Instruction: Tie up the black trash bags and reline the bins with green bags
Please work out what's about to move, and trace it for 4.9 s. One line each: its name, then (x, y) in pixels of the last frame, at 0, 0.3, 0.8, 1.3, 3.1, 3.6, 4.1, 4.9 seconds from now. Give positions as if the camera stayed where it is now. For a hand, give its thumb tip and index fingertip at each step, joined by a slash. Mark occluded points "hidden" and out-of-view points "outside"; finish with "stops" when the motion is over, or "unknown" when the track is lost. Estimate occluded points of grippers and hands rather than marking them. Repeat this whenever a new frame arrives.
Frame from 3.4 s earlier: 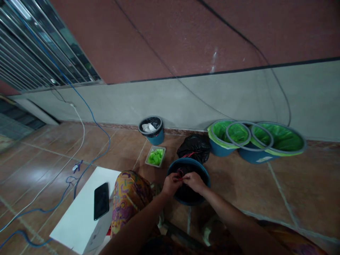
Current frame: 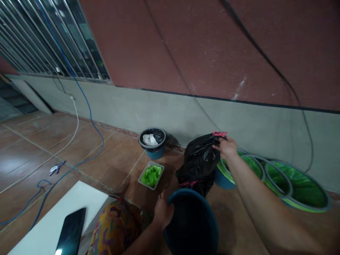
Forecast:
black trash bag with red drawstring: (201, 157) (195, 152) (186, 153) (176, 155) stops
green plastic bag: (151, 175) (151, 175) (151, 175) (151, 175) (152, 173) (152, 175) (158, 167) (170, 158)
blue plastic bin: (191, 223) (192, 216) (194, 214) (190, 217) (185, 219) stops
left hand: (169, 206)/(165, 191) (172, 205)/(168, 193) (179, 211)/(175, 196) (181, 212)/(177, 199) unknown
right hand: (217, 138)/(218, 136) (204, 138)/(205, 135) (195, 147)/(197, 147) (193, 158)/(194, 157) (157, 172)/(155, 169) (152, 169)/(152, 170) (165, 156)/(166, 159) unknown

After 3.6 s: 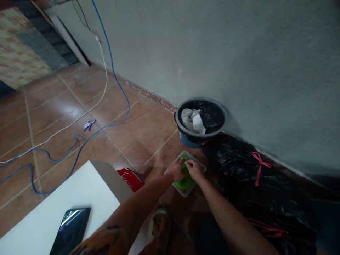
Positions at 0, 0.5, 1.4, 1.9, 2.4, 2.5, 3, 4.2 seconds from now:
green plastic bag: (184, 174) (198, 166) (221, 157) (262, 199) hidden hidden hidden hidden
left hand: (184, 175)/(183, 161) (183, 172)/(184, 165) (183, 175)/(181, 165) (204, 179)/(201, 178) unknown
right hand: (186, 163)/(184, 164) (216, 154)/(217, 159) unknown

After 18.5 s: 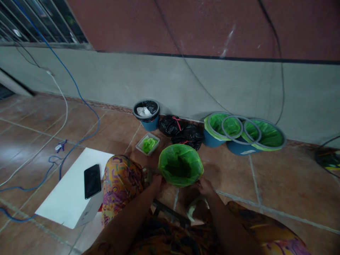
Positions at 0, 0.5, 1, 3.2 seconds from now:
green plastic bag: (181, 165) (180, 167) (180, 166) (188, 156)
blue plastic bin: (181, 169) (180, 169) (180, 168) (188, 157)
grey bin rim ring: (242, 130) (242, 130) (242, 130) (242, 122)
left hand: (166, 176)/(165, 176) (166, 167)/(161, 164) (165, 165)/(162, 161) (189, 141)/(193, 138)

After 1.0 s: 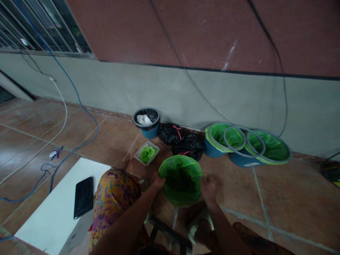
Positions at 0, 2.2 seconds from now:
green plastic bag: (181, 180) (190, 168)
blue plastic bin: (181, 183) (190, 170)
grey bin rim ring: (244, 141) (246, 134)
left hand: (165, 179)/(162, 174) (190, 152)/(195, 149)
right hand: (201, 180)/(204, 175) (237, 148)/(236, 148)

